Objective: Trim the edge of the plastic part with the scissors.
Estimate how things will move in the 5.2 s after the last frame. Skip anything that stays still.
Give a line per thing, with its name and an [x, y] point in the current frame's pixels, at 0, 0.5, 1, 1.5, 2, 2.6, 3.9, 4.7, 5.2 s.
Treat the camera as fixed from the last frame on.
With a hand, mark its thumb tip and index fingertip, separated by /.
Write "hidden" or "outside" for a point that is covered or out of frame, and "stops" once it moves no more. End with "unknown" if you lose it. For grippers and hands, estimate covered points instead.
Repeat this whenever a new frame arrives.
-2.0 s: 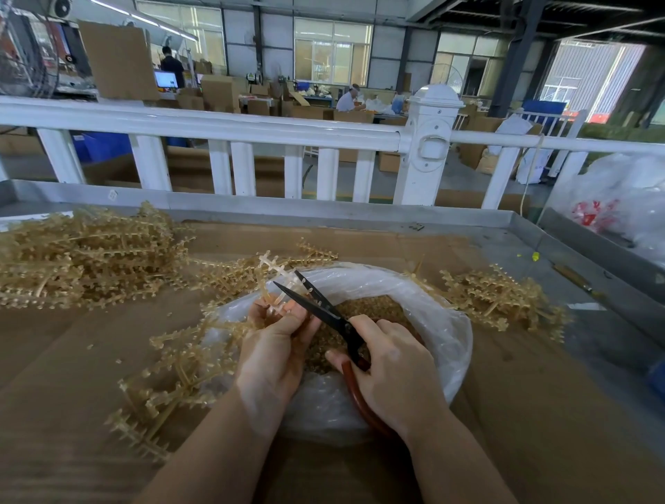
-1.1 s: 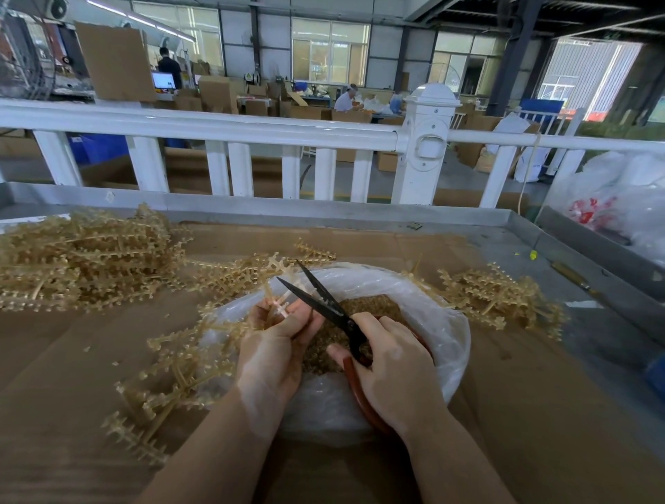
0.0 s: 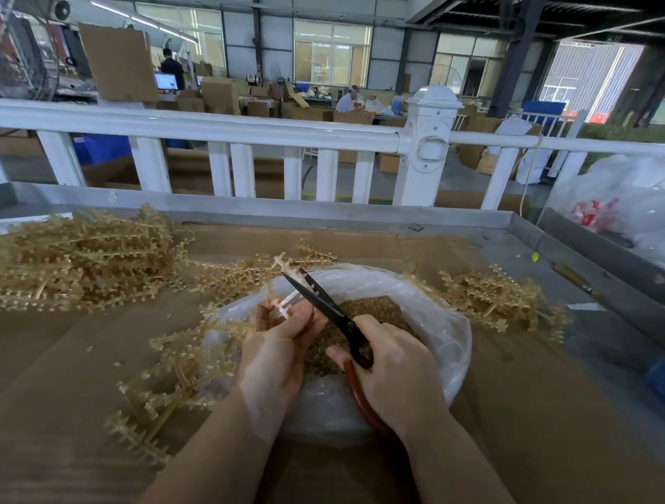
translucent amber plastic branched part: [293, 294] [294, 295] [291, 296] [297, 307] [298, 306] [299, 305] [298, 303] [289, 297] [292, 296]
left hand: [311, 308]/[287, 291] [311, 308]/[286, 291] [300, 296]/[294, 289] [314, 310]/[300, 293] [312, 305]/[298, 289] [317, 308]/[310, 294] [323, 313]/[313, 304] [302, 305]/[310, 287] [313, 308]/[301, 291]

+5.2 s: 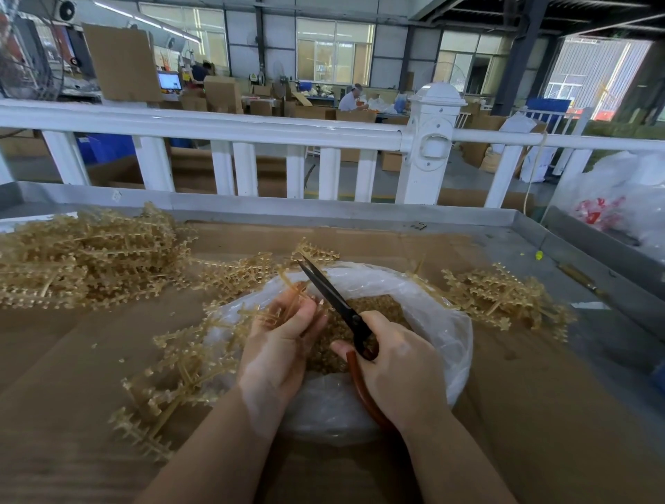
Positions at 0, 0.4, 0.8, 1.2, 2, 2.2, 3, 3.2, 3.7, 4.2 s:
translucent amber plastic branched part: [294, 294] [291, 295] [289, 292] [278, 287] [282, 289] [282, 289] [284, 290] [284, 290] [288, 294] [293, 296]
left hand: [316, 306]/[303, 289] [302, 301]/[291, 293] [306, 306]/[295, 283] [296, 302]/[288, 279] [305, 303]/[300, 281] [305, 306]/[295, 286] [298, 304]/[275, 284] [302, 306]/[280, 283] [311, 307]/[291, 286] [307, 304]/[306, 293]

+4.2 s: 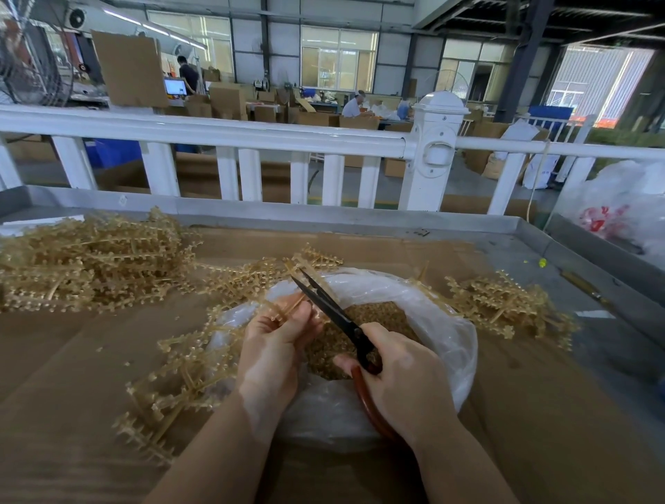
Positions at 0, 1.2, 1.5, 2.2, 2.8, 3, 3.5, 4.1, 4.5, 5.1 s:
translucent amber plastic branched part: [297, 301] [307, 316] [312, 319] [316, 320] [324, 321] [327, 322] [317, 308] [328, 312] [322, 300] [304, 292]
left hand: [311, 309]/[310, 299] [299, 300]/[302, 293] [308, 306]/[305, 304] [313, 311]/[316, 312] [318, 310]/[319, 311] [318, 310]/[322, 312] [311, 317]/[303, 295] [315, 316]/[311, 308] [319, 323]/[305, 284] [307, 316]/[286, 281]

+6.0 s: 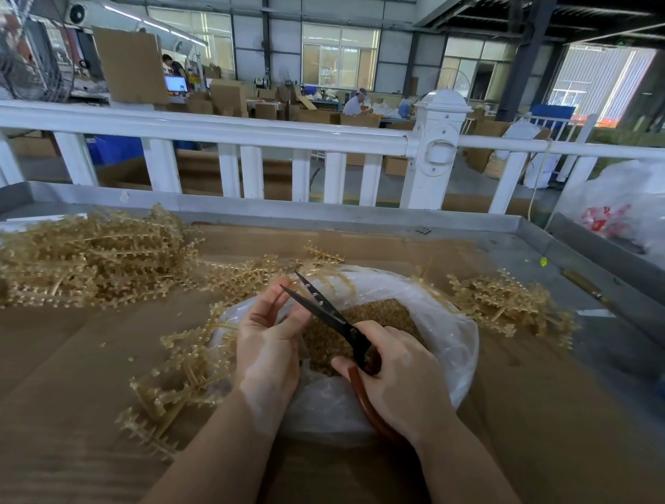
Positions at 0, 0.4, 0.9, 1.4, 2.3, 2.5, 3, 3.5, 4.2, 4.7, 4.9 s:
black scissors with red handles: [351, 335] [353, 333] [354, 333] [352, 337] [363, 326] [359, 330] [353, 334] [353, 331] stops
translucent amber plastic branched part: [306, 290] [307, 289] [309, 290] [309, 292] [313, 299] [313, 300] [318, 305] [321, 309] [323, 312] [327, 316] [325, 317]
left hand: [310, 312]/[294, 276] [314, 311]/[300, 280] [318, 311]/[299, 278] [305, 306]/[291, 280] [307, 306]/[297, 285] [302, 304]/[293, 283] [301, 305]/[298, 287] [306, 304]/[300, 293] [313, 310]/[307, 295] [316, 312]/[315, 288] [313, 300]/[316, 291]
right hand: [333, 356]/[344, 332] [332, 353]/[345, 335] [329, 351]/[349, 338] [327, 356]/[346, 341] [339, 342]/[355, 332] [335, 346]/[354, 327] stops

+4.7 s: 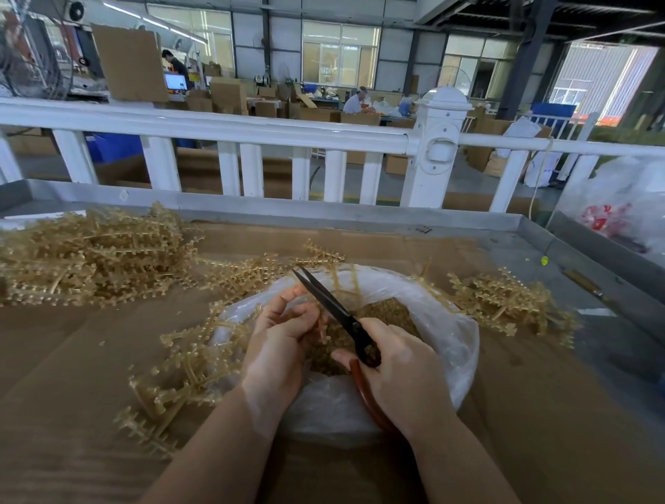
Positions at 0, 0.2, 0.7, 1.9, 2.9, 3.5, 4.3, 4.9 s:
left hand: [316, 311]/[315, 287] [313, 298]/[316, 290] [307, 301]/[315, 299] [318, 307]/[317, 310] [318, 311]/[321, 311] [321, 310]/[328, 303] [296, 295]/[302, 291] [314, 302]/[317, 314]

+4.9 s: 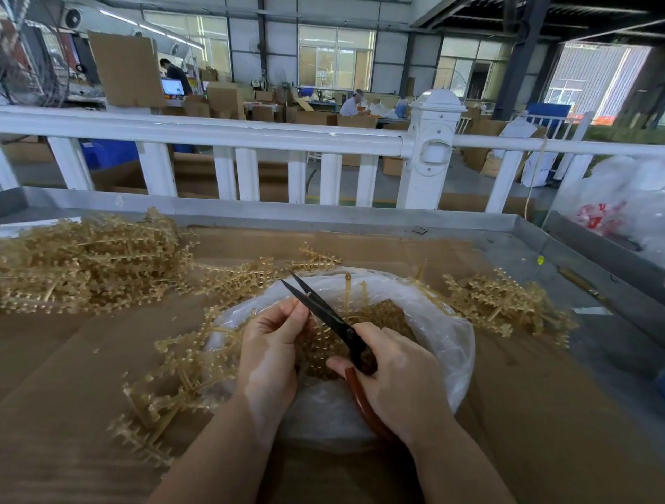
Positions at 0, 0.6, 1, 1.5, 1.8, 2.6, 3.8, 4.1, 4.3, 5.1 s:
black scissors with red handles: [349, 337] [351, 330] [364, 326] [365, 326] [373, 323] [404, 310] [358, 326] [356, 328] [360, 326] [354, 329]
translucent amber plastic branched part: [324, 331] [327, 331] [341, 327] [344, 324] [345, 321] [356, 319] [284, 304] [283, 304] [277, 307] [268, 302]
left hand: [309, 305]/[312, 317] [304, 302]/[306, 305] [335, 317]/[348, 310] [349, 335]/[327, 273] [349, 336]/[322, 283] [348, 331]/[330, 285] [313, 305]/[311, 301] [322, 313]/[317, 295] [320, 310]/[300, 309] [301, 303]/[293, 297]
right hand: [326, 354]/[342, 337] [326, 348]/[344, 331] [355, 335]/[355, 318] [353, 329]/[344, 307] [356, 327]/[348, 305] [374, 315]/[378, 309] [334, 343]/[349, 319] [334, 345]/[349, 321] [335, 345]/[351, 318] [331, 351]/[344, 327]

